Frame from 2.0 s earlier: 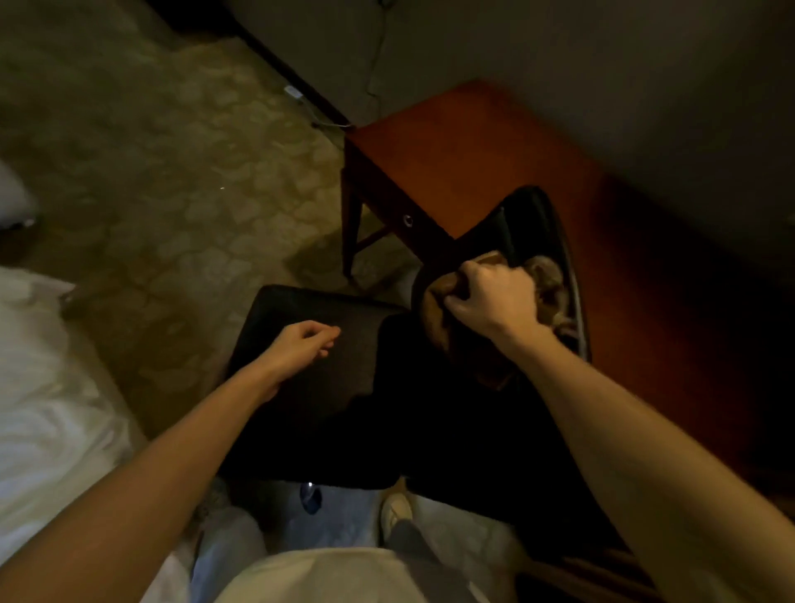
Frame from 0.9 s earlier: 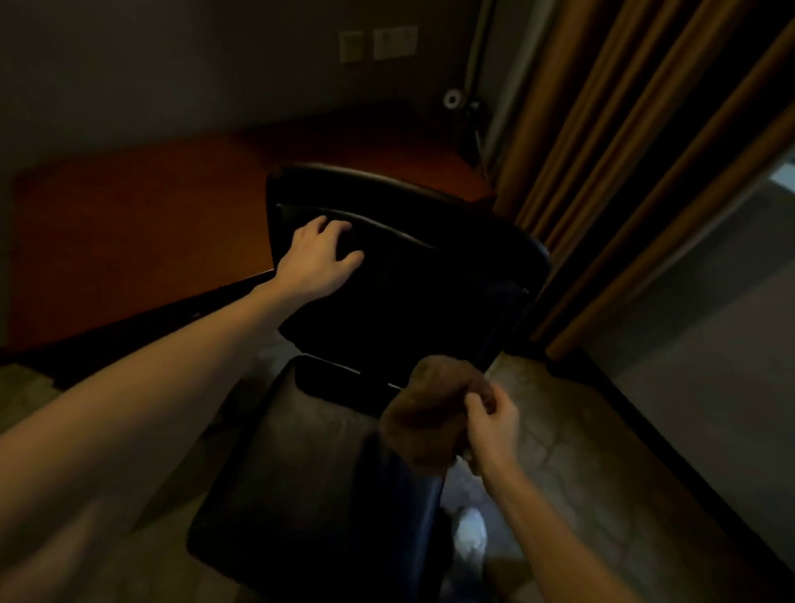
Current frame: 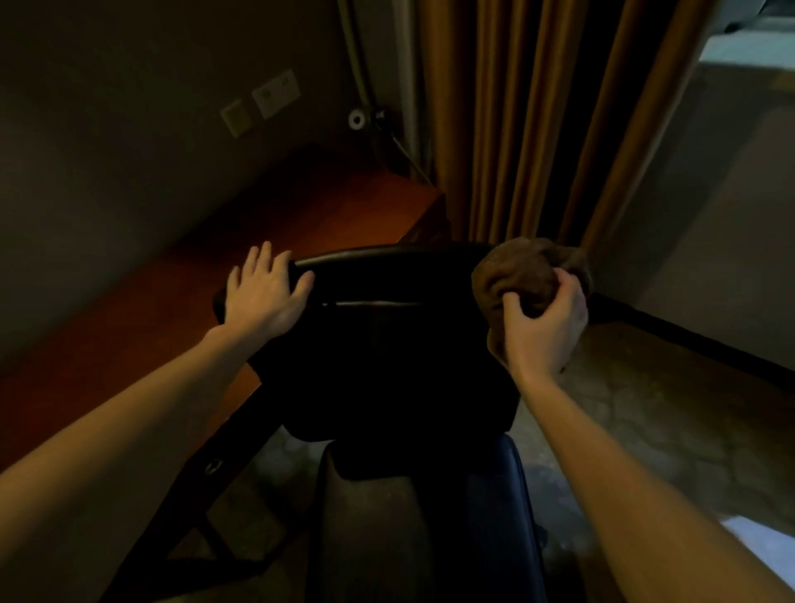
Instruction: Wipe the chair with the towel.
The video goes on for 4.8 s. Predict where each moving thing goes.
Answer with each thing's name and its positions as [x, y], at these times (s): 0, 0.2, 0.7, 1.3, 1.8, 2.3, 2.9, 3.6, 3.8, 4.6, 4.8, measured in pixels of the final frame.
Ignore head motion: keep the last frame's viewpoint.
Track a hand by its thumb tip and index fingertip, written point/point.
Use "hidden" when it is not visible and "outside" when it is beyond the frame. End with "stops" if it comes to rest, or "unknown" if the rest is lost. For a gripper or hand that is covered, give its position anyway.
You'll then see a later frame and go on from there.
brown towel: [524, 283] [507, 276] [250, 422] [335, 347] [144, 554] [313, 328] [202, 424] [304, 487] [340, 490] [346, 389] [354, 400]
black leather swivel chair: [404, 404] [394, 411] [379, 417] [334, 448] [324, 451] [324, 430] [337, 427] [355, 367] [365, 364] [394, 375] [392, 364]
left hand: [310, 270]/[293, 251] [294, 273]/[279, 271] [187, 342]/[186, 325] [130, 394]/[119, 396] [89, 437]/[76, 419] [103, 506]/[82, 475] [129, 482]/[144, 460] [189, 464]/[188, 441] [205, 467]/[201, 430] [272, 418]/[243, 411] [273, 413]/[248, 412]
right hand: [517, 291]/[555, 270] [476, 299]/[526, 272] [226, 456]/[242, 422] [319, 338]/[357, 326] outside/[126, 572] [305, 362]/[336, 326] [227, 460]/[218, 430] [315, 516]/[298, 494] [350, 499]/[339, 475] [352, 419]/[347, 400] [363, 426]/[353, 412]

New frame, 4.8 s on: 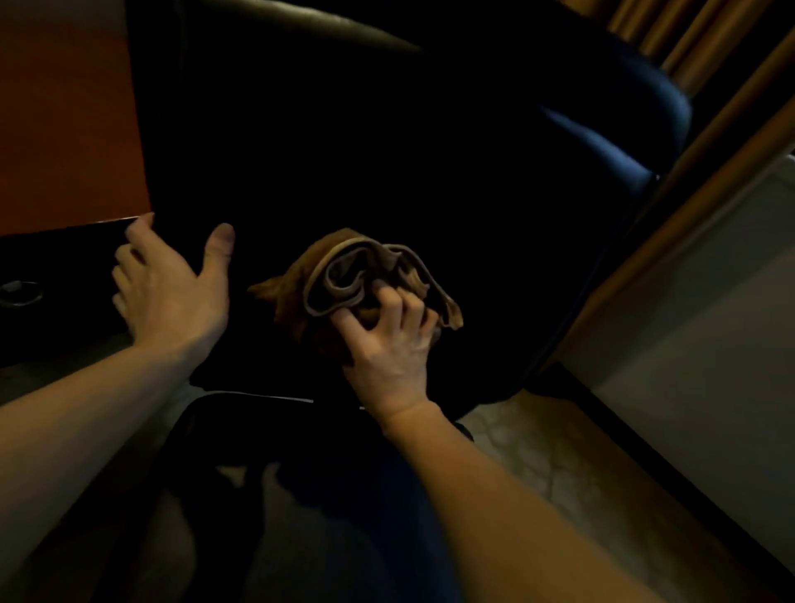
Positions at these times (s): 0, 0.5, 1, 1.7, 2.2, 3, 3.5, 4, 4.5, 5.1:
brown towel: [350, 286] [326, 412] [455, 241] [452, 303] [393, 397] [544, 271] [374, 415] [374, 393] outside [310, 466]
black leather swivel chair: [373, 311] [384, 304] [394, 305] [409, 296] [397, 302] [392, 326] [358, 337] [291, 384] [283, 407] [275, 521]
left hand: [218, 221]/[159, 218] [223, 221]/[173, 215] [258, 237]/[193, 185] [429, 201]/[415, 89] [400, 240]/[390, 145] [389, 265]/[386, 161] [328, 293]/[346, 206] [298, 331]/[328, 258] [276, 340]/[302, 268] outside/[149, 572]
right hand: [343, 334]/[340, 302] [345, 437]/[328, 399] [454, 288]/[477, 246] [434, 334]/[458, 305] [401, 429]/[396, 383] [523, 310]/[558, 270] [404, 426]/[433, 409] [337, 371]/[347, 385] [117, 538]/[103, 532] [300, 517]/[303, 468]

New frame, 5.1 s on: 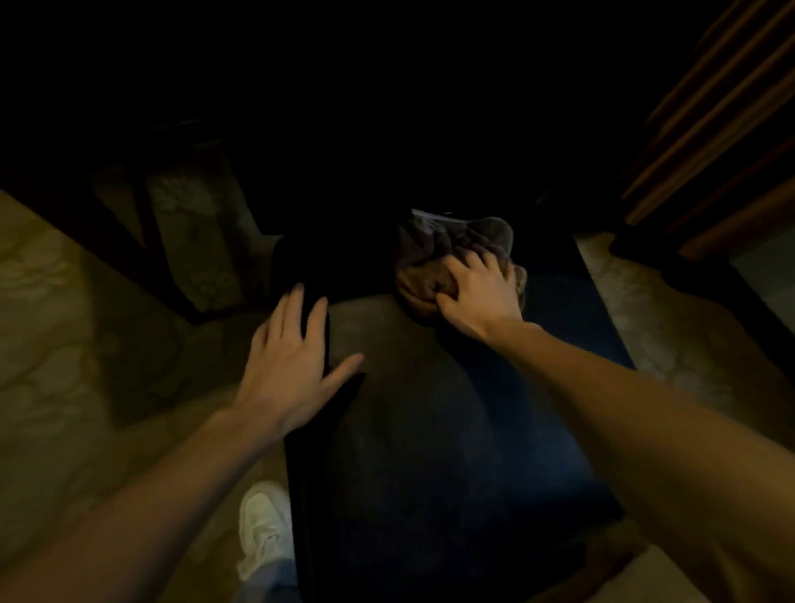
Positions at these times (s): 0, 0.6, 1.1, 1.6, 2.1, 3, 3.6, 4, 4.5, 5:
brown towel: [450, 255] [459, 384] [468, 392] [444, 495] [270, 402] [284, 594] outside hidden outside [192, 462]
black leather swivel chair: [422, 280] [452, 308] [435, 326] [417, 398] [391, 402] [362, 398] [243, 319] [94, 471] [253, 441] [342, 373]
left hand: [359, 354]/[320, 296] [367, 479]/[321, 406] [394, 510]/[337, 442] outside/[300, 523] [221, 524]/[226, 496] [242, 566]/[251, 557] [7, 519]/[37, 483] outside outside [76, 506]/[154, 466]
right hand: [437, 295]/[440, 260] [458, 430]/[454, 378] [467, 441]/[464, 388] [438, 551]/[433, 485] [277, 435]/[267, 361] outside/[305, 588] outside unknown

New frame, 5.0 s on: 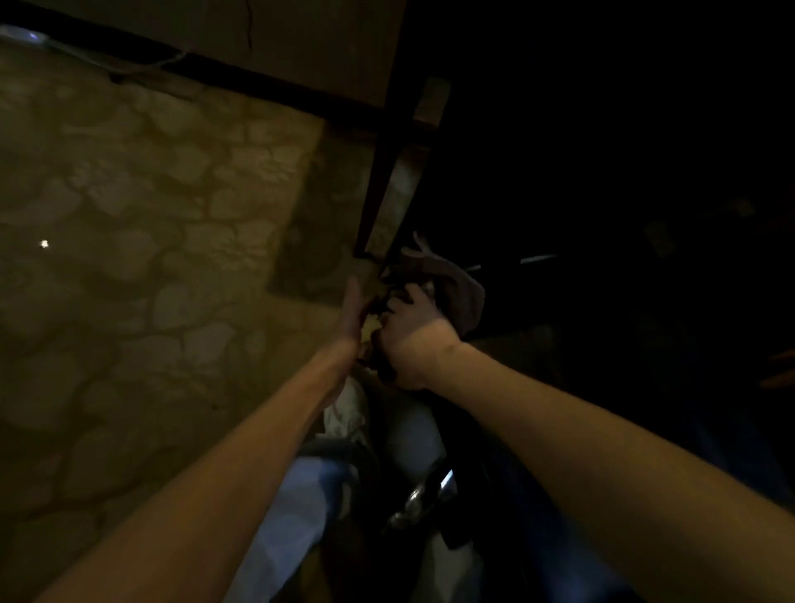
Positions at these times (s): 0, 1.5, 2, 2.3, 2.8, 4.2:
brown towel: [432, 298] [708, 364] [626, 418] [561, 520] [662, 381] [559, 440]
black leather swivel chair: [584, 292] [628, 338] [598, 338] [619, 337] [609, 335] [603, 354]
left hand: [348, 281]/[391, 292] [500, 354]/[467, 313] [487, 313]/[467, 277] [463, 346]/[451, 302] [434, 348]/[394, 307] [429, 373]/[445, 422]
right hand: [384, 368]/[387, 342] [706, 400]/[714, 331] [612, 437]/[620, 403] [567, 572]/[566, 511] [636, 377]/[674, 345] [559, 483]/[575, 438]

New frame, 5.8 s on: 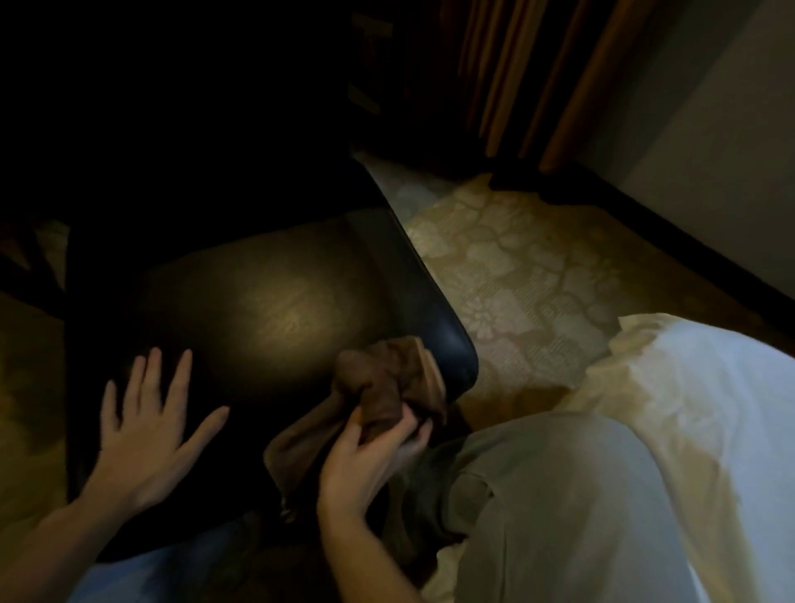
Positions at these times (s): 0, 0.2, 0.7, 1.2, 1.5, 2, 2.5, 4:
brown towel: [366, 398] [422, 357] [298, 423] [389, 290] [191, 499] [416, 351] [435, 349] [485, 339]
black leather swivel chair: [242, 261] [242, 268] [277, 246] [295, 259] [315, 252] [308, 276] [307, 273] [360, 164]
left hand: [217, 410]/[188, 357] [192, 404]/[172, 353] [242, 373]/[240, 336] [189, 427]/[168, 372] [171, 435]/[151, 372] [156, 424]/[91, 410] [155, 448]/[92, 415] [128, 466]/[56, 421]
right hand: [357, 413]/[397, 392] [421, 360]/[453, 340] [282, 505]/[282, 446] [397, 332]/[407, 292] [222, 556]/[225, 497] [409, 355]/[455, 352] [409, 363]/[448, 363] [482, 338]/[536, 308]

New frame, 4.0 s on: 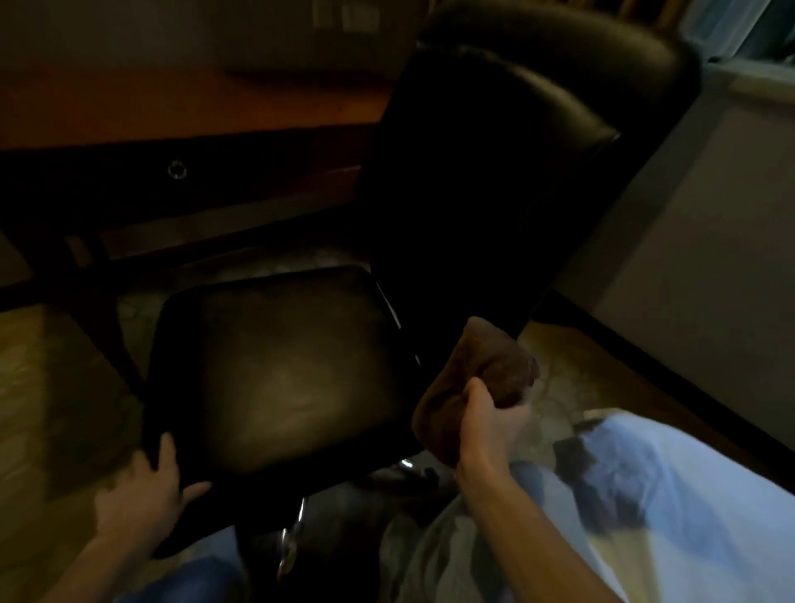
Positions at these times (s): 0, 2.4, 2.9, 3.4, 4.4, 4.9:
brown towel: [472, 385] hidden hidden [578, 296] outside [364, 520]
black leather swivel chair: [397, 280] [453, 206] [446, 194] [531, 261] [360, 474] [319, 479]
left hand: [209, 470]/[165, 430] [625, 91]/[617, 48] [642, 107]/[646, 49] outside/[759, 95] outside unknown

